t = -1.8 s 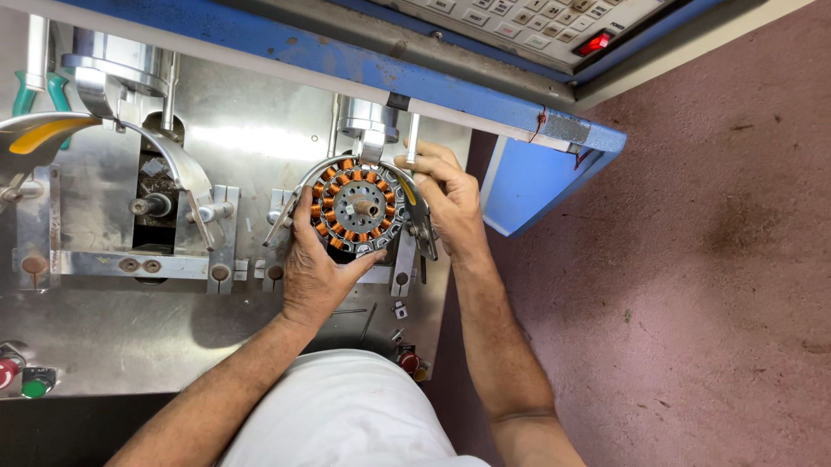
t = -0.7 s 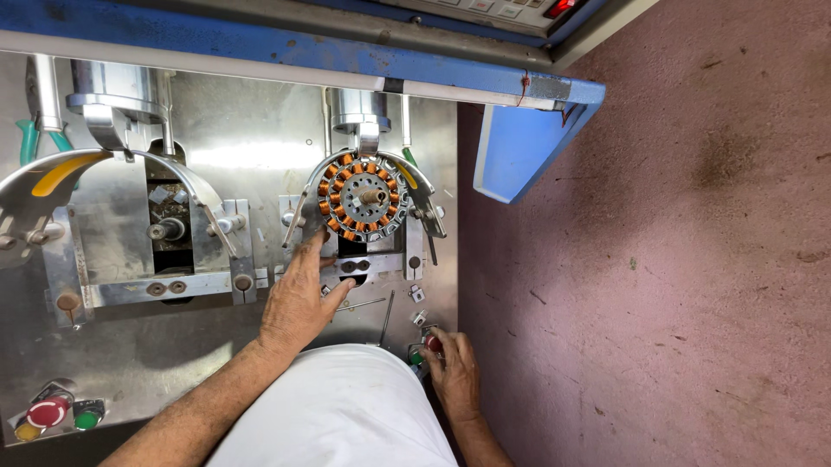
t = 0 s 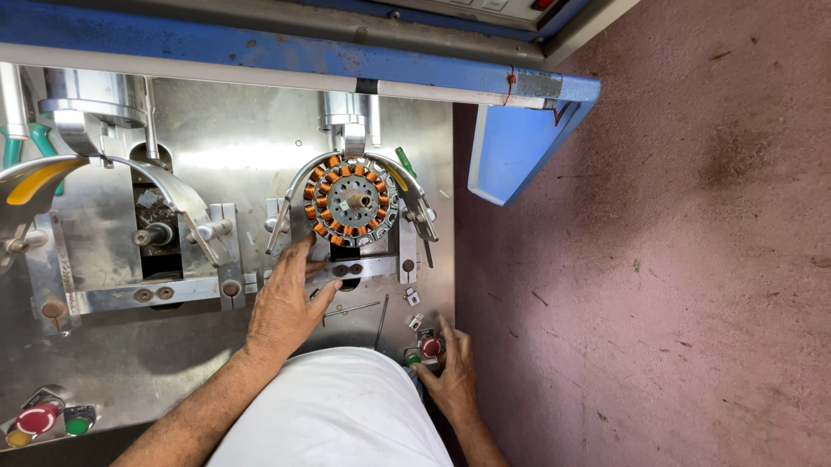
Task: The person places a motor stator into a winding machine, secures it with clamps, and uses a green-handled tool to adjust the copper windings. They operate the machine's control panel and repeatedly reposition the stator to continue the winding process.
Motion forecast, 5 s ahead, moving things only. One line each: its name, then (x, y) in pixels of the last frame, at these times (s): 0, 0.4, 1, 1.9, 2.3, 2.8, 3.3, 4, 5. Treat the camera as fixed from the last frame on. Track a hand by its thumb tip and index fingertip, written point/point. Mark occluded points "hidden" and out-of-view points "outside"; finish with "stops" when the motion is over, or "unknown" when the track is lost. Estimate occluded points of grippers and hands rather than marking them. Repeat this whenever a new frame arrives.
left hand: (338, 284)/(309, 237) (334, 283)/(314, 246) (335, 281)/(322, 259) (341, 279)/(315, 242) (342, 280)/(316, 244) (341, 282)/(316, 249) (341, 282)/(321, 251) (340, 285)/(322, 262) (340, 285)/(324, 262)
right hand: (410, 368)/(442, 316) (421, 340)/(446, 303) (441, 281)/(457, 258) (420, 319)/(438, 290) stops

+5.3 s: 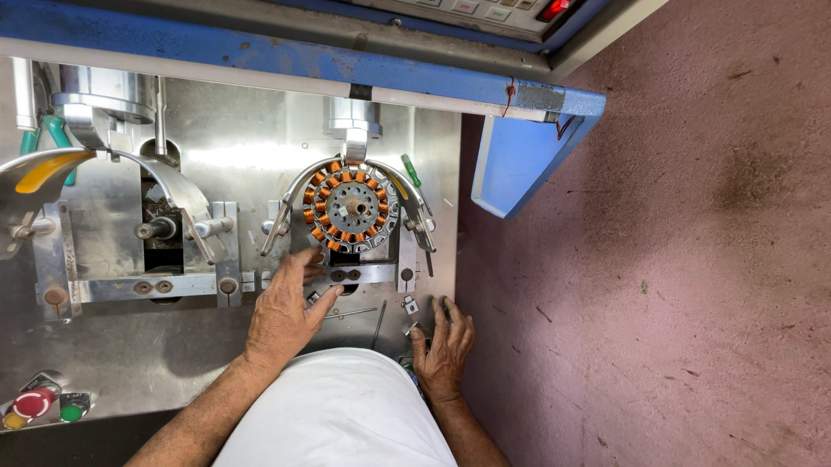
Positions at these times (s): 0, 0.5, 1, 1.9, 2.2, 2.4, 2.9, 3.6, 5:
left hand: (338, 291)/(314, 252) (344, 288)/(306, 240) (341, 291)/(317, 255) (341, 285)/(309, 240) (343, 280)/(301, 226) (345, 280)/(304, 229) (353, 284)/(306, 227) (355, 280)/(311, 226) (356, 287)/(312, 231)
right hand: (414, 330)/(437, 301) (413, 329)/(436, 301) (417, 329)/(436, 300) (449, 260)/(478, 234) (422, 98)/outside (422, 87)/outside (424, 95)/outside (421, 89)/outside (420, 94)/outside

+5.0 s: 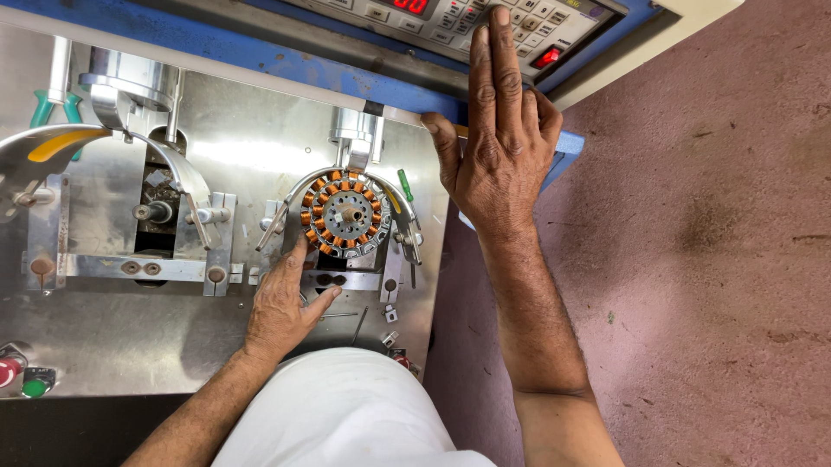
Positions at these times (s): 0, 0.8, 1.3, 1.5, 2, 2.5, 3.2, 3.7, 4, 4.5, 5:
large dark hex key: (413, 272) (413, 272) (413, 272) (413, 272) (413, 272) (413, 272) (413, 272) (413, 272) (406, 268) (423, 250) (427, 239)
left hand: (337, 293)/(301, 234) (336, 295)/(298, 236) (336, 295)/(300, 236) (336, 296)/(300, 237) (333, 295)/(297, 238) (328, 297)/(299, 240) (316, 308)/(302, 249) (294, 334)/(303, 312) (324, 309)/(328, 274) (381, 231)/(386, 216) (387, 219)/(396, 208)
right hand: (425, 123)/(483, 47) (428, 120)/(483, 46) (425, 118)/(485, 45) (426, 120)/(485, 46) (394, 190)/(391, 173) (373, 200)/(352, 180) (413, 301)/(424, 280) (367, 335)/(369, 327) (397, 266)/(410, 262) (413, 270)/(420, 251) (416, 259)/(419, 246)

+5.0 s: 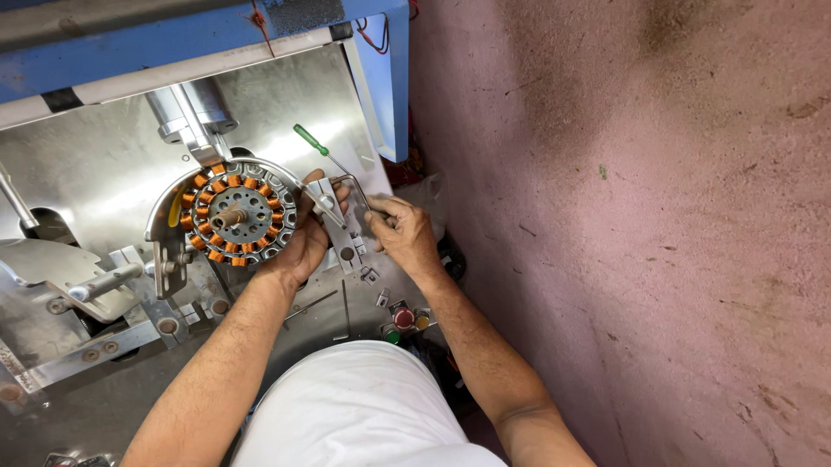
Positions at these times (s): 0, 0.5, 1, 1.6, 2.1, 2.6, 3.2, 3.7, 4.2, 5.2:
large dark hex key: (360, 192) (354, 185) (344, 184) (350, 200) (351, 210) (361, 191) (361, 192) (355, 188) (358, 192) (347, 183)
left hand: (309, 192)/(321, 174) (308, 191)/(323, 176) (309, 197)/(315, 183) (302, 201)/(307, 197) (304, 200)/(310, 193) (294, 186)/(316, 180) (302, 187)/(323, 179) (301, 187)/(321, 178) (270, 182)/(292, 159) (265, 183)/(285, 168)
right hand: (366, 216)/(367, 201) (363, 203)/(364, 189) (357, 204)/(358, 191) (367, 221)/(359, 196) (358, 225)/(354, 208) (369, 216)/(372, 190) (363, 215)/(362, 193) (362, 216)/(363, 192) (364, 211)/(372, 203) (361, 199)/(360, 176)

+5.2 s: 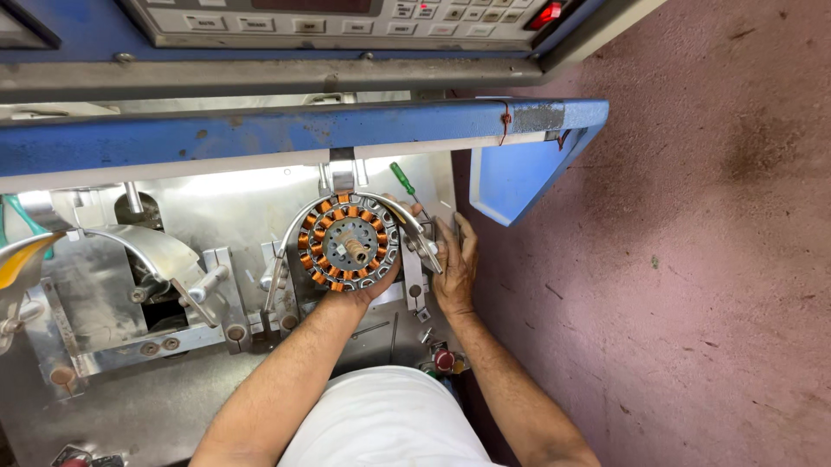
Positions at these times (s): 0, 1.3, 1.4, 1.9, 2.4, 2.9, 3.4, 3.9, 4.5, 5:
large dark hex key: (435, 228) (435, 233) (436, 233) (436, 237) (435, 236) (437, 231) (446, 225) (434, 266) (438, 282) (438, 282)
left hand: (359, 213)/(384, 205) (353, 224)/(376, 208) (352, 225)/(376, 209) (352, 227)/(379, 212) (357, 226)/(383, 211) (362, 221)/(381, 208) (371, 229)/(379, 219) (371, 322)/(382, 311) (343, 363)/(348, 349) (340, 371)/(345, 357)
right hand: (439, 243)/(439, 221) (443, 268)/(437, 240) (443, 270)/(438, 243) (439, 259)/(442, 225) (438, 244)/(423, 228) (444, 239)/(426, 224) (452, 240)/(441, 224) (431, 264)/(439, 259) (436, 376)/(444, 351) (429, 380)/(445, 340)

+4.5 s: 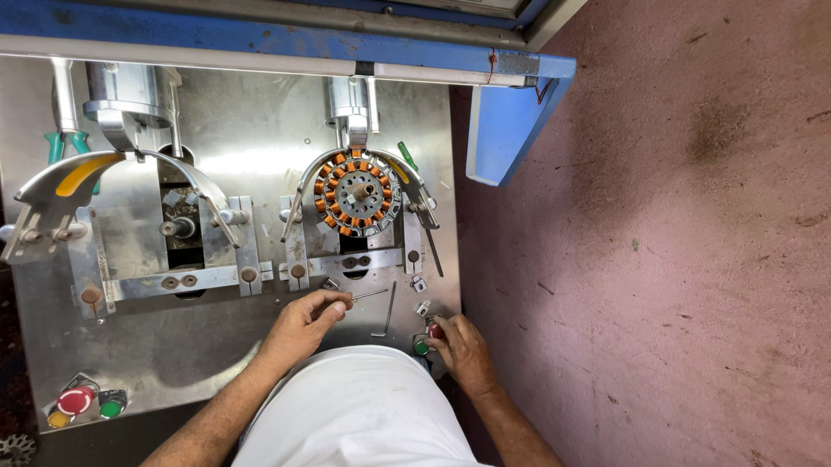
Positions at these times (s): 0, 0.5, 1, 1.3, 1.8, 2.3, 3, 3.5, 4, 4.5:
left hand: (343, 307)/(349, 299) (340, 313)/(345, 304) (332, 314)/(335, 305) (317, 319)/(313, 311) (286, 306)/(266, 296) stops
right hand: (427, 343)/(436, 320) (420, 347)/(438, 308) (436, 328)/(460, 294) (451, 299)/(465, 273) (461, 241)/(474, 220) (451, 201)/(459, 187) stops

